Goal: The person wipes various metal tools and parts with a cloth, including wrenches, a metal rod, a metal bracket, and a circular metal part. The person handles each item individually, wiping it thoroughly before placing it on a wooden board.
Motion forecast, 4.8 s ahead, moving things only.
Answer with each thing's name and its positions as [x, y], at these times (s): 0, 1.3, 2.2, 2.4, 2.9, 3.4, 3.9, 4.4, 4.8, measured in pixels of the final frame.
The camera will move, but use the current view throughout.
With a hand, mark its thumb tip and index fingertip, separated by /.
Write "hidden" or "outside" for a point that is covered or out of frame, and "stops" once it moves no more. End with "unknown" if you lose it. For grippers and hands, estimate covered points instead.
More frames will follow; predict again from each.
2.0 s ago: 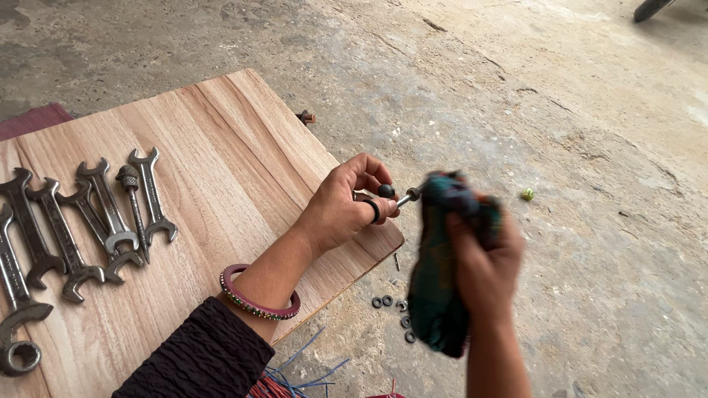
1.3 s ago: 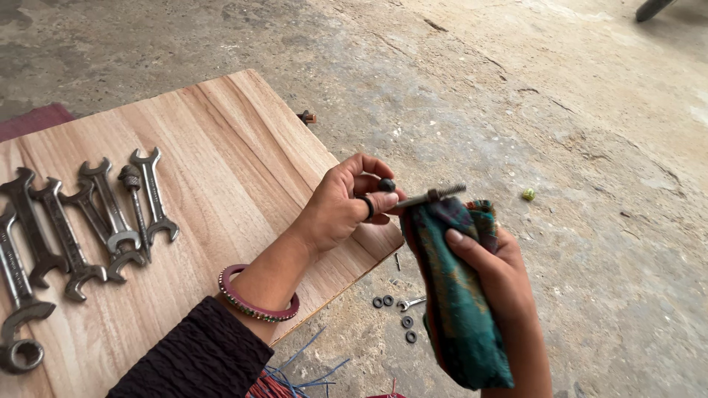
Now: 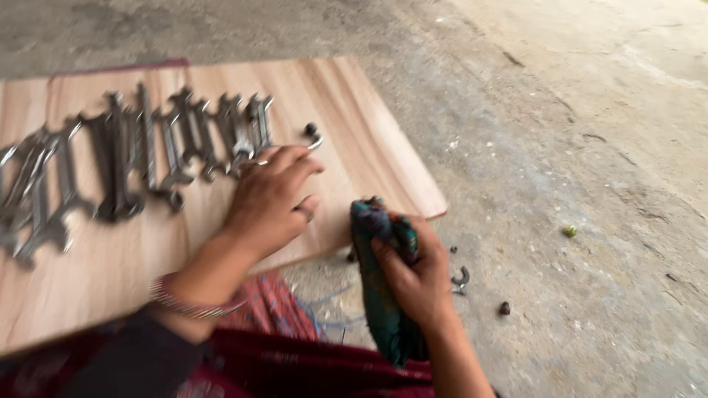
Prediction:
teal striped cloth: [382, 276] outside [492, 397] [567, 372] [672, 367] [606, 301] [580, 329] [543, 254] [595, 262]
purple plastic jerrycan: hidden hidden outside [599, 306] [592, 273] [538, 258] [500, 297] [480, 248] [488, 221]
threaded metal pipe: hidden hidden [500, 330] [554, 289] [478, 288] hidden hidden hidden hidden
right hand: [377, 242]/[385, 216] [315, 368]/[318, 328] [501, 277]/[493, 264] [593, 265]/[573, 247] outside [646, 274]/[643, 271] [616, 286]/[639, 303] [585, 218]/[586, 206] [649, 227]/[663, 217]

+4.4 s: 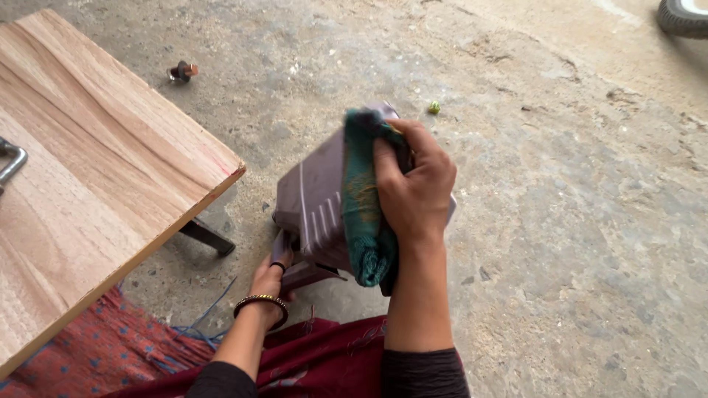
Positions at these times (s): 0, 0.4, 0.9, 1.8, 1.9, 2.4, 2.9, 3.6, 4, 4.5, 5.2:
teal striped cloth: [365, 199] [401, 194] [501, 186] [398, 221] [401, 221] [390, 222] [386, 229] [344, 164] [344, 162] [345, 167] [368, 202]
purple plastic jerrycan: [326, 205] [336, 166] [438, 159] [538, 256] stops
threaded metal pipe: hidden hidden [242, 116] [242, 116] [242, 116] [242, 116] [242, 116] [242, 116] [236, 92] [256, 104] [291, 121]
left hand: [288, 255]/[290, 252] [279, 224]/[281, 217] [362, 182]/[354, 169] [367, 209]/[366, 196] [355, 241]/[362, 237] [357, 340]/[367, 337] [347, 348]/[360, 350] [269, 141]/[230, 121] [234, 136]/[196, 114] [272, 143]/[251, 140] [362, 186]/[373, 182]
right hand: [387, 145]/[384, 130] [432, 138]/[439, 123] [549, 159]/[559, 154] [420, 169]/[426, 154] [417, 169]/[423, 153] [407, 172]/[411, 155] [401, 177]/[404, 161] [362, 137]/[363, 120] [358, 137]/[359, 124] [362, 134]/[364, 119] [381, 145]/[382, 128]

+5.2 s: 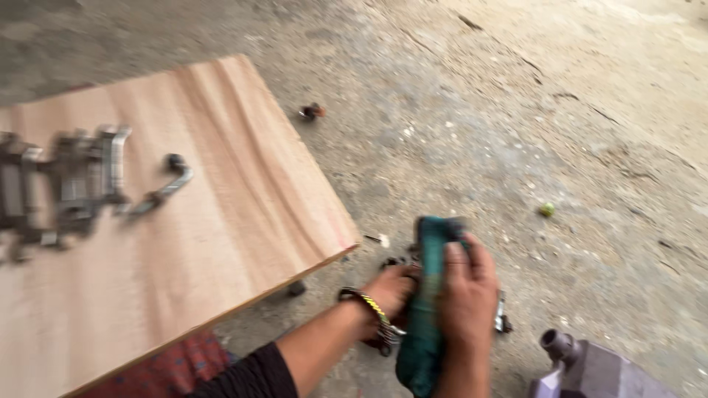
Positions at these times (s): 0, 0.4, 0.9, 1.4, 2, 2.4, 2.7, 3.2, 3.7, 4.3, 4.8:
teal striped cloth: [426, 304] [455, 319] [378, 275] [427, 295] [306, 221] [227, 277] [294, 206] [284, 218] [331, 263] [162, 310] [62, 306]
threaded metal pipe: [373, 203] [439, 297] [419, 171] [398, 211] [211, 203] [147, 167] [110, 218] [138, 222] [142, 246] [135, 189] [53, 118]
left hand: [423, 278]/[436, 276] [414, 316]/[422, 289] [370, 244]/[391, 220] [342, 274]/[381, 220] [209, 199]/[243, 215] [124, 158]/[203, 201] [122, 197]/[214, 218] [169, 243]/[224, 221] [159, 261]/[212, 241] [159, 184]/[232, 218] [96, 126]/[172, 165]
right hand: [456, 250]/[462, 231] [520, 269]/[527, 242] [394, 237]/[395, 227] [503, 243]/[485, 217] [274, 196]/[356, 127] [169, 298]/[116, 243] [298, 190]/[285, 147] [303, 215]/[281, 170] [357, 213]/[371, 180] [171, 270]/[208, 184] [111, 369]/[32, 313]

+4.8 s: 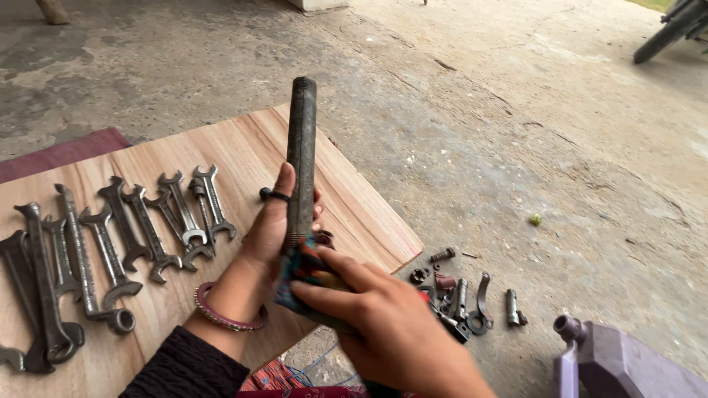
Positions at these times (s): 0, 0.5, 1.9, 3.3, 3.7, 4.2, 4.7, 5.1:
teal striped cloth: [310, 282] [326, 252] [455, 237] [391, 234] [364, 236] [342, 243] [329, 242] [309, 244]
threaded metal pipe: [301, 160] [267, 180] [360, 221] [261, 182] [231, 189] [150, 223] [12, 307] outside
left hand: [281, 167]/[314, 193] [286, 173]/[303, 185] [302, 216]/[314, 196] [299, 201]/[268, 160] [259, 199]/[237, 173] [198, 214]/[166, 200] [122, 259]/[83, 227] outside
right hand: [342, 323]/[299, 285] [363, 302]/[322, 263] [471, 233]/[469, 186] [405, 247]/[391, 219] [377, 263]/[360, 231] [358, 276]/[341, 243] [340, 275]/[327, 244] [326, 268]/[308, 244]

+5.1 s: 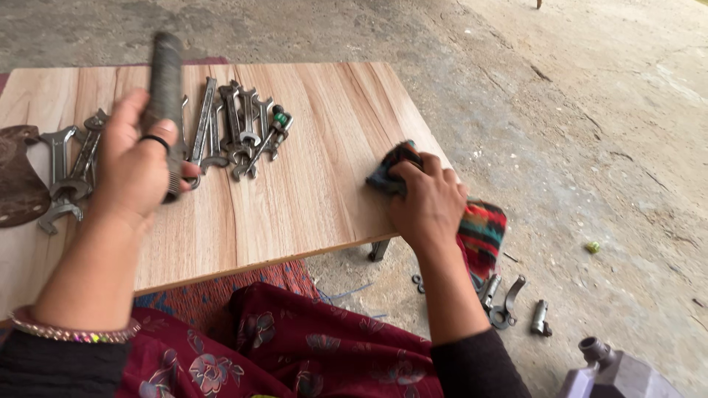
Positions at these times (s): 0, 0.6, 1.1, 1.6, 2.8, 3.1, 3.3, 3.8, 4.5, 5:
teal striped cloth: [396, 171] [393, 167] [393, 174] [371, 164] [366, 161] stops
L-shaped metal rod with knob: [281, 135] [281, 135] [294, 129] [306, 124] [313, 151] [313, 151] [313, 151] [313, 151] [278, 135] [256, 132]
threaded metal pipe: [165, 111] [150, 124] [131, 147] stops
green-handled screwdriver: [267, 142] [267, 142] [290, 126] hidden hidden hidden hidden [193, 139] stops
small open-ended wrench: [263, 119] [263, 119] hidden hidden [283, 110] [273, 134] stops
left hand: [169, 128]/[144, 92] [181, 167]/[161, 125] [289, 149]/[288, 130] [306, 148]/[309, 131] [291, 148]/[286, 132] [267, 138]/[261, 123] [219, 129]/[216, 118] [310, 166]/[296, 141] [257, 144]/[260, 126] [229, 159]/[218, 139]
right hand: [405, 196]/[395, 171] [396, 195]/[390, 169] [404, 199]/[392, 176] [380, 189]/[366, 167] stops

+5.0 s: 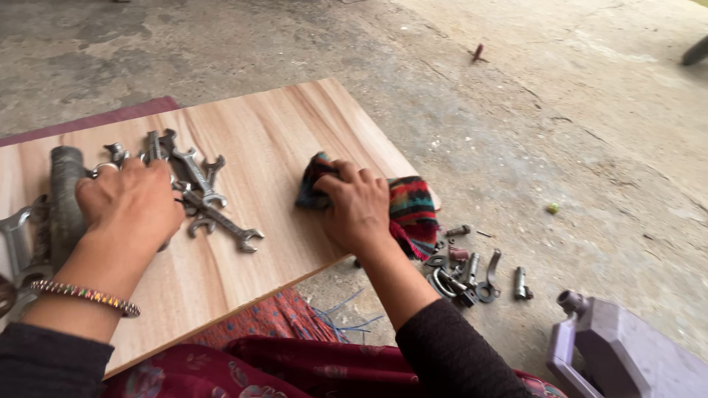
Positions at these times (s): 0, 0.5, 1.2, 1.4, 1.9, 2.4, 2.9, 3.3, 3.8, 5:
teal striped cloth: [319, 182] [520, 237] [505, 240] [503, 239] [517, 215] [451, 218] [458, 226] [448, 217] [457, 231] [522, 231]
L-shaped metal rod with knob: [198, 171] [171, 173] stops
metal bracket with U-bolt: [454, 285] [454, 285] [459, 275] [454, 272] [465, 220] [469, 138] [473, 155] [460, 166] [453, 166] [453, 167]
left hand: [176, 204]/[161, 185] [405, 230]/[410, 216] [440, 281]/[441, 271] [462, 267]/[443, 268] [469, 187]/[476, 202] [423, 99]/[434, 122] [456, 131]/[456, 146] [443, 128]/[445, 145] [433, 137]/[441, 146] [438, 180]/[458, 158]
right hand: [334, 204]/[317, 186] [518, 214]/[519, 186] [512, 223]/[505, 197] [512, 223]/[507, 195] [516, 195]/[527, 174] [454, 216]/[452, 186] [466, 196]/[480, 185] [452, 224]/[451, 202] [475, 202]/[494, 169] [544, 187]/[506, 173]

